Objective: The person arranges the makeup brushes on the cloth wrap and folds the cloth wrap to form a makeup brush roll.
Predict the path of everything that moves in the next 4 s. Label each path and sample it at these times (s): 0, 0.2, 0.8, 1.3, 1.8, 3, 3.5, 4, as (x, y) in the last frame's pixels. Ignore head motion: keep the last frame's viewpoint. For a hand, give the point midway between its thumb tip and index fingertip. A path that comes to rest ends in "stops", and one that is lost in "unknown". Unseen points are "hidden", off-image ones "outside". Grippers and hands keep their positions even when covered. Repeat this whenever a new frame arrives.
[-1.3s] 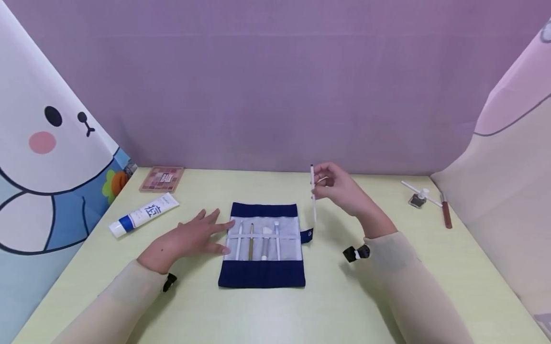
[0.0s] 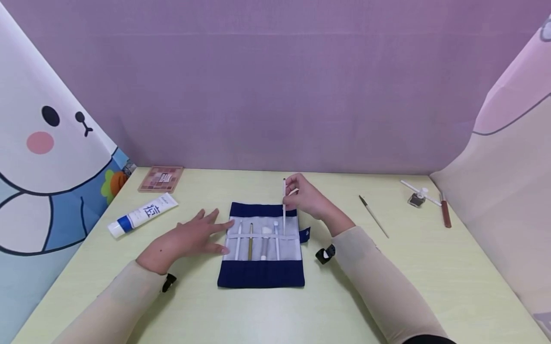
thin white makeup brush: (284, 206) (284, 211) (284, 224) (283, 237) stops
right hand: (282, 193) (281, 195) (280, 207) (279, 219) (279, 218) (350, 173) (364, 193) (365, 203)

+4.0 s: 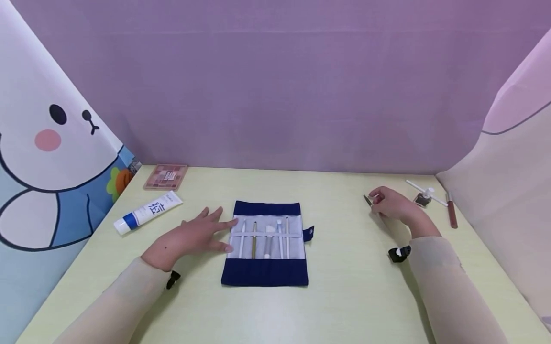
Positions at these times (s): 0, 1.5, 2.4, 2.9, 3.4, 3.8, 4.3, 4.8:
slim beige makeup brush with dark tip: (378, 215) (344, 189) (300, 197) (295, 208) (295, 216) (294, 230) (295, 241) (293, 238)
right hand: (369, 203) (340, 182) (300, 187) (294, 197) (295, 201) (292, 214) (292, 222) (296, 214)

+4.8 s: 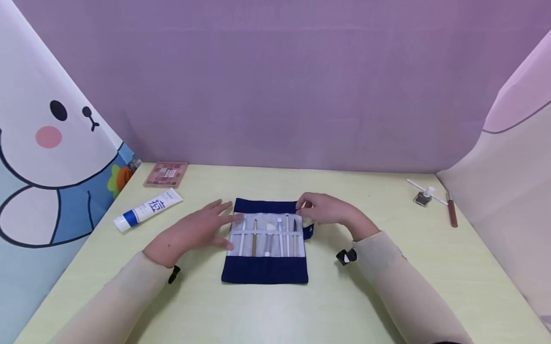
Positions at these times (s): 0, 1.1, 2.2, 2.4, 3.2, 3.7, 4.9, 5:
navy cloth brush wrap: (266, 241) (267, 246) (271, 235) (272, 233) (268, 225) (267, 224) (267, 230) (267, 230)
left hand: (236, 233) (248, 235) (247, 232) (248, 231) (245, 234) (246, 236) (232, 258) (231, 259)
right hand: (296, 212) (299, 213) (291, 205) (281, 214) (260, 257) (259, 263) (294, 255) (296, 257)

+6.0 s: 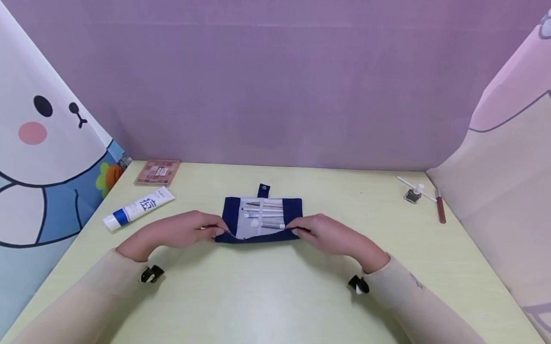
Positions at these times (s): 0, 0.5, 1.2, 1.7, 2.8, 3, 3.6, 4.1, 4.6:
navy cloth brush wrap: (261, 221) (263, 218) (263, 217) (262, 218) (262, 217) (262, 217) (262, 237) stops
left hand: (223, 235) (226, 215) (229, 216) (229, 216) (240, 234) (238, 232) (238, 251) (237, 242) (237, 228)
right hand: (289, 233) (290, 217) (289, 218) (287, 214) (283, 233) (283, 232) (286, 247) (284, 238) (282, 227)

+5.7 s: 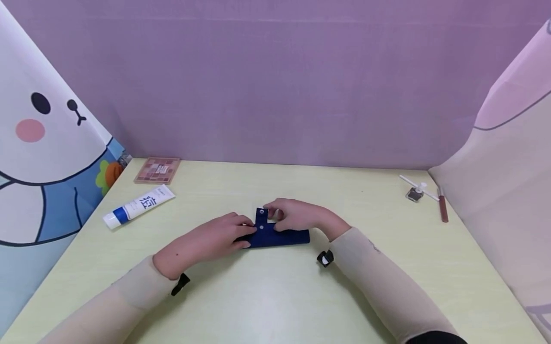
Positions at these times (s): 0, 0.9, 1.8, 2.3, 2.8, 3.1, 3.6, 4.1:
right hand: (267, 217) (268, 234) (265, 238) (264, 238) (263, 238) (263, 238) (270, 234) (281, 233)

